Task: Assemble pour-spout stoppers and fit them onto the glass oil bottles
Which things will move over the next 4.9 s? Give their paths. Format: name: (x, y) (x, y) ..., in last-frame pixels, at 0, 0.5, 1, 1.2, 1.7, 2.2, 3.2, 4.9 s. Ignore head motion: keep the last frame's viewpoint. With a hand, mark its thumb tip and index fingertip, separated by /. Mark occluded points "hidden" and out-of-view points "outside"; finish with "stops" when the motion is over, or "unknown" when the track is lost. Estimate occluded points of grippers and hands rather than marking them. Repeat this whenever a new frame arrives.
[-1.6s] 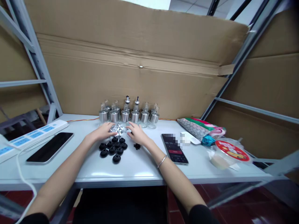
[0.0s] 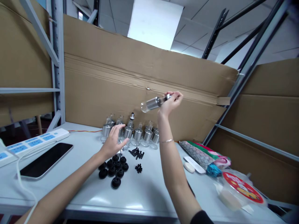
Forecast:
glass oil bottle with steel sleeve: (152, 104) (136, 139) (138, 144) (139, 148) (140, 146) (138, 149) (141, 134) (141, 128)
silver and black pour-spout stopper: (168, 97) (143, 113) (145, 124) (147, 124) (147, 123) (153, 125) (151, 125) hidden
left hand: (127, 138)/(126, 126) (142, 151)/(136, 142) (142, 160)/(140, 151) (138, 163)/(144, 158) (141, 160)/(145, 157) (143, 163)/(142, 158) (97, 126)/(99, 127) unknown
right hand: (176, 93)/(171, 94) (135, 109)/(140, 116) (138, 108)/(144, 118) (140, 108)/(146, 118) (149, 108)/(151, 119) (149, 108)/(155, 117) (144, 125)/(147, 127) (157, 126)/(157, 123)

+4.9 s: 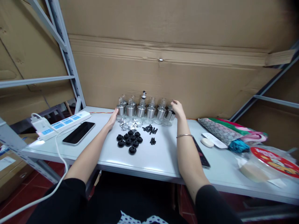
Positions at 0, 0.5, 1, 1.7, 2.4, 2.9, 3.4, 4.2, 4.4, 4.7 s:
right hand: (172, 103)/(172, 100) (150, 112)/(145, 112) (147, 128)/(144, 129) (145, 128)/(144, 129) (158, 137)/(157, 138) (158, 136)/(158, 138) (155, 138)/(154, 140) (155, 137)/(151, 139) (152, 138)/(152, 140) (149, 129)/(151, 133)

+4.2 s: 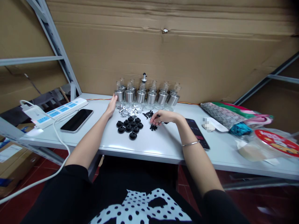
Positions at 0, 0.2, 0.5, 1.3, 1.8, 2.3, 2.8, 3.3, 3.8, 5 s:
silver and black pour-spout stopper: hidden hidden (159, 116) (143, 110) (141, 111) (141, 112) (140, 113) (137, 109) (138, 109) (133, 104)
small black spout cap: hidden hidden hidden hidden hidden hidden hidden hidden (144, 105) (157, 110)
left hand: (117, 95)/(116, 92) (117, 95)/(116, 92) (122, 96)/(117, 87) (148, 114)/(147, 107) (144, 114)/(142, 110) (143, 114)/(140, 114) (141, 115)/(140, 115) (140, 110)/(137, 112) (142, 108)/(139, 110) (137, 104)/(135, 106)
right hand: (155, 122)/(151, 125) (153, 124)/(153, 125) (150, 115)/(151, 119) (144, 104)/(144, 105) (140, 108)/(142, 109) (139, 109)/(142, 110) (140, 108)/(142, 111) (147, 101)/(145, 107) (146, 104)/(144, 105) (159, 111)/(158, 111)

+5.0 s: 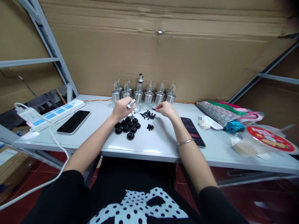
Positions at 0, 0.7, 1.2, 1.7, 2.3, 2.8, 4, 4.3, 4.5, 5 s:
right hand: (156, 111)/(155, 110) (158, 119)/(159, 121) (151, 114)/(152, 118) (146, 116)/(144, 118) (148, 115)/(143, 116) (147, 114)/(142, 115) (145, 116)/(143, 117) (145, 116)/(143, 117) (147, 113)/(146, 114) (151, 113)/(150, 113)

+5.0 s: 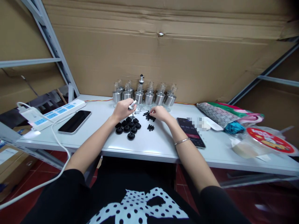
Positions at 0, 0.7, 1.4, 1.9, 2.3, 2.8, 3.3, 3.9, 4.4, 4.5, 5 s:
silver and black pour-spout stopper: (132, 105) (132, 106) (136, 110) (137, 111) (135, 108) (134, 108) (137, 110) (136, 111) (136, 111) stops
left hand: (135, 105)/(132, 108) (135, 107)/(132, 109) (142, 114)/(135, 113) (141, 115)/(136, 113) (138, 109)/(137, 110) (139, 108)/(136, 109) (142, 111)/(139, 112) stops
right hand: (151, 114)/(150, 114) (157, 113)/(154, 115) (142, 106)/(139, 107) (142, 108)/(139, 108) (140, 107)/(138, 106) (139, 106)/(138, 108) (141, 106)/(144, 113) (148, 115)/(148, 119) (155, 122)/(156, 123) (155, 122)/(156, 123) (153, 124)/(155, 124)

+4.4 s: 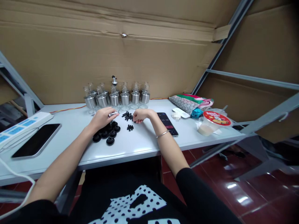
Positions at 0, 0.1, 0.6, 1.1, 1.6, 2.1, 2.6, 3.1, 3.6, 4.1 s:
silver and black pour-spout stopper: (112, 114) (112, 115) (110, 113) (111, 114) (111, 114) (112, 115) (112, 115) (112, 115) (112, 116) (117, 111)
right hand: (134, 121)/(135, 123) (134, 122)/(135, 123) (133, 125)/(134, 124) (126, 123)/(130, 125) (126, 126)/(128, 127) (127, 129)/(127, 128) (129, 131)/(127, 127) (134, 133)/(132, 124) (129, 126)/(132, 123) (118, 109)/(122, 111)

